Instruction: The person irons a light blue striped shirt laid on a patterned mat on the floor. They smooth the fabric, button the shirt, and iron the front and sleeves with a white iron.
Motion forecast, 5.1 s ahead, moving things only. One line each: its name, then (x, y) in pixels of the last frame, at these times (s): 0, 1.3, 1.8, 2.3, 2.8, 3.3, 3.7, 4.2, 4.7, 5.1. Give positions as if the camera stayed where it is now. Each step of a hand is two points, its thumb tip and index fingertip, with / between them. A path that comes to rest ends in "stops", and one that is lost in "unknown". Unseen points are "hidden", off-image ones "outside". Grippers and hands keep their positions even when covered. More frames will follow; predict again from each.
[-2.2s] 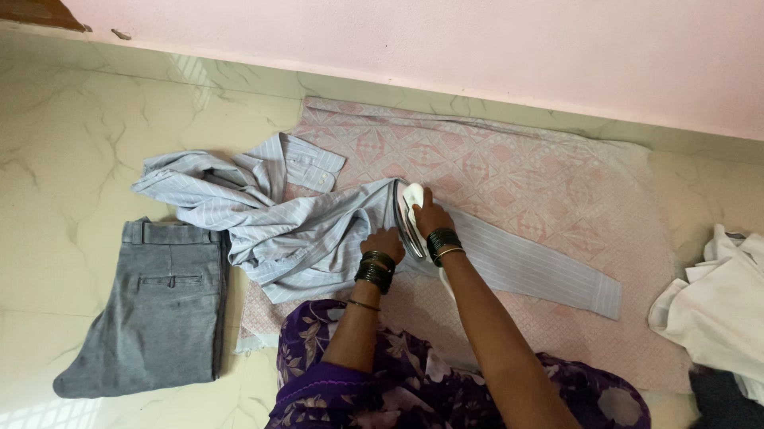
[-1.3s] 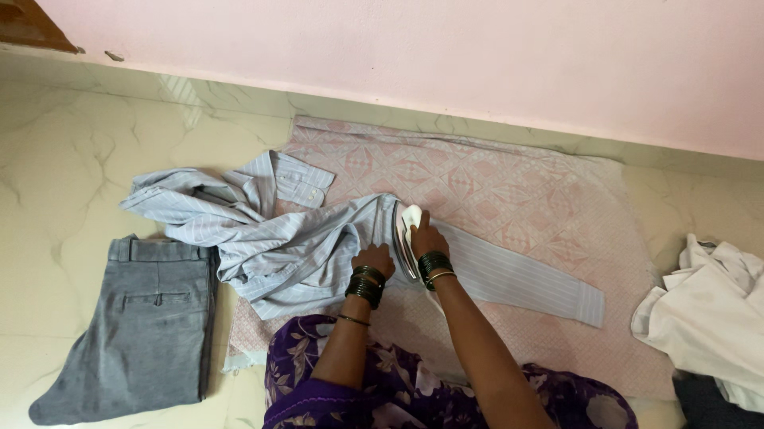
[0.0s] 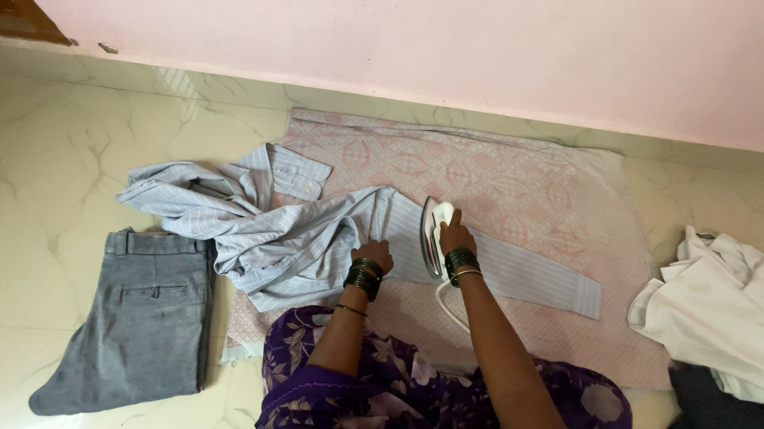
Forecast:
white electric iron: (438, 237) (472, 262) (485, 277) (498, 266) (510, 282) (532, 265) (540, 291) (557, 277) (557, 291) (561, 312)
left hand: (388, 255)/(384, 250) (380, 260)/(392, 253) (382, 264)/(389, 251) (384, 264)/(388, 252) (384, 267)/(387, 256) stops
right hand: (442, 223)/(460, 210) (476, 250)/(496, 239) (491, 268)/(512, 258) (504, 254)/(525, 246) (517, 270)/(539, 263) (542, 256)/(563, 250) (549, 279)/(571, 275) (565, 265)/(588, 263) (568, 279)/(590, 274) (570, 303)/(592, 299)

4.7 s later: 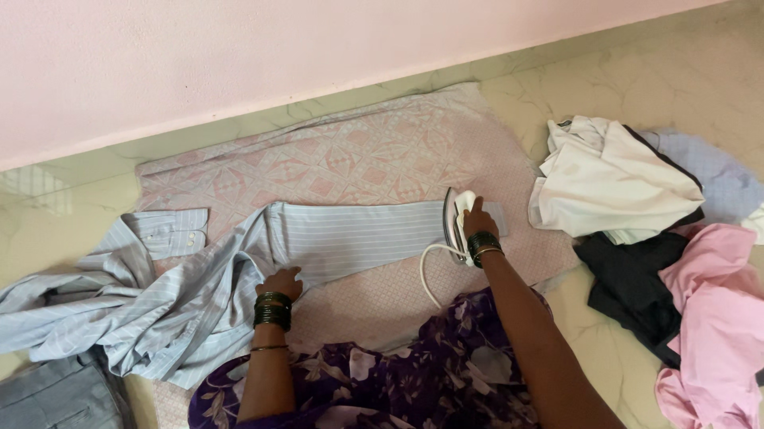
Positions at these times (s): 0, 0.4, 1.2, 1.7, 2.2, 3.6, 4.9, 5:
white electric iron: (461, 224) (470, 242) (480, 226) (485, 212) (489, 228) (439, 236) (399, 223) (386, 227)
right hand: (465, 210)/(481, 197) (473, 231)/(490, 218) (484, 224)/(497, 206) (488, 206)/(506, 188) (491, 222)/(508, 202) (442, 232)/(451, 208) (399, 218)/(412, 195) (386, 220)/(397, 195)

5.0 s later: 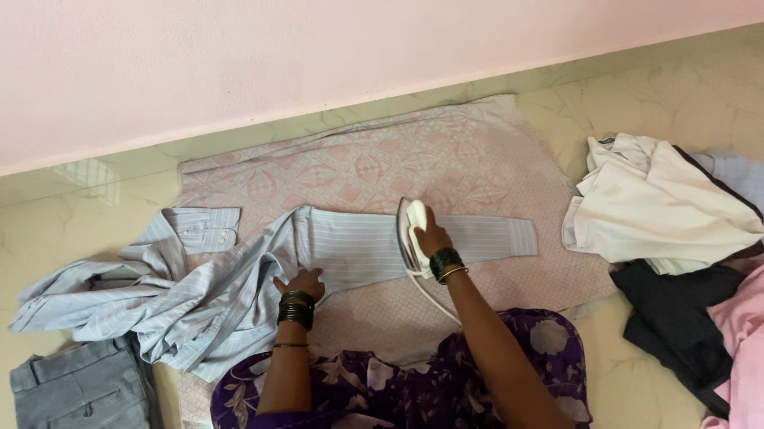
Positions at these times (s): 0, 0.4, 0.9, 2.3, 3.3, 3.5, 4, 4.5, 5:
white electric iron: (414, 235) (393, 264) (371, 248) (332, 263) (328, 251) (343, 274) (359, 245) (368, 248) (431, 242)
right hand: (415, 228)/(428, 203) (395, 261)/(403, 232) (369, 242)/(380, 215) (336, 262)/(334, 231) (330, 248)/(332, 219) (347, 272)/(349, 240) (359, 240)/(370, 213) (370, 244)/(378, 215) (432, 237)/(446, 213)

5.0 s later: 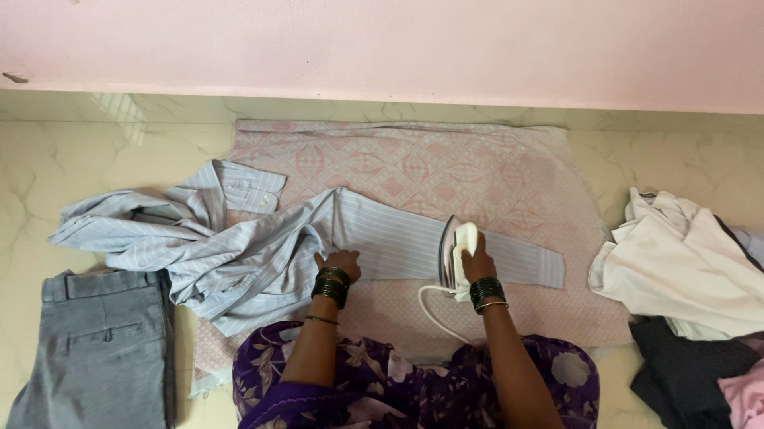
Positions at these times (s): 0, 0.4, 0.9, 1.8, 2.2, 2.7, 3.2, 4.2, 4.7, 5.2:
white electric iron: (458, 255) (442, 244) (451, 260) (421, 272) (419, 252) (428, 270) (440, 251) (485, 259) (497, 269) (502, 276)
right hand: (462, 251)/(480, 232) (448, 239)/(464, 219) (455, 257)/(473, 236) (427, 271)/(441, 245) (423, 249)/(437, 225) (433, 268)/(449, 244) (445, 247)/(461, 226) (490, 256)/(508, 240) (503, 265)/(521, 249) (508, 273)/(528, 257)

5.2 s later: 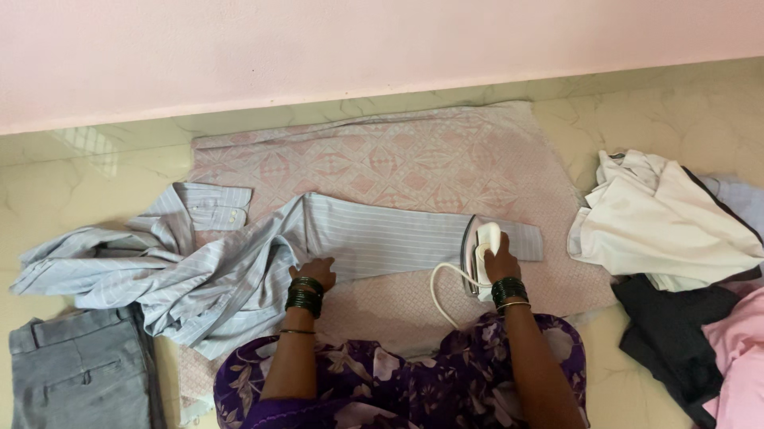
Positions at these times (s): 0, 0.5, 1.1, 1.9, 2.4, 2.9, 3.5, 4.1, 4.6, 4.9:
white electric iron: (481, 254) (494, 245) (499, 248) (538, 288) (547, 288) (539, 287) (542, 289) (566, 293) stops
left hand: (330, 274)/(331, 259) (329, 274)/(331, 258) (329, 273)/(329, 258) (261, 248)/(238, 227) (239, 244)/(236, 241) (253, 229)/(250, 231) (258, 251)/(256, 249) (266, 253)/(265, 247) (248, 263)/(242, 256) (236, 259)/(232, 260)
right hand: (486, 251)/(504, 231) (499, 239)/(519, 225) (502, 243)/(518, 223) (552, 284)/(542, 262) (557, 286)/(563, 263) (543, 278)/(557, 265) (537, 276)/(559, 257) (496, 272)/(496, 265) (491, 279)/(491, 274) (490, 277)/(489, 272)

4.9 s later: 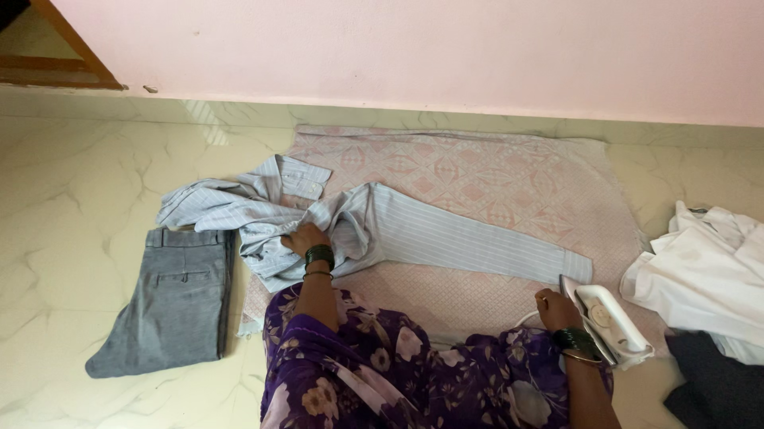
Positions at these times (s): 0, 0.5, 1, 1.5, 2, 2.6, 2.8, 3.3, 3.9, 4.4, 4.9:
light blue striped shirt: (316, 230) (352, 238) (360, 243) (373, 246) (430, 225) (568, 352) (510, 204) (464, 194) (459, 200) (471, 221) (467, 223)
left hand: (315, 231)/(312, 231) (413, 268)/(416, 264) (369, 251)/(379, 230) (364, 227)/(372, 214) (374, 210)/(380, 195) (425, 315)/(418, 293) (432, 147)/(426, 118) (408, 256)/(399, 238) (382, 240)/(384, 230) (321, 229)/(308, 221) (380, 271)/(392, 255)
right hand: (536, 294)/(536, 291) (529, 298)/(529, 293) (469, 259)/(467, 255) (411, 241)/(416, 239) (580, 224)/(583, 224) outside (656, 102)/(669, 83) (490, 271)/(506, 252) (500, 274)/(500, 272) (618, 294)/(628, 291) (514, 304)/(500, 285)

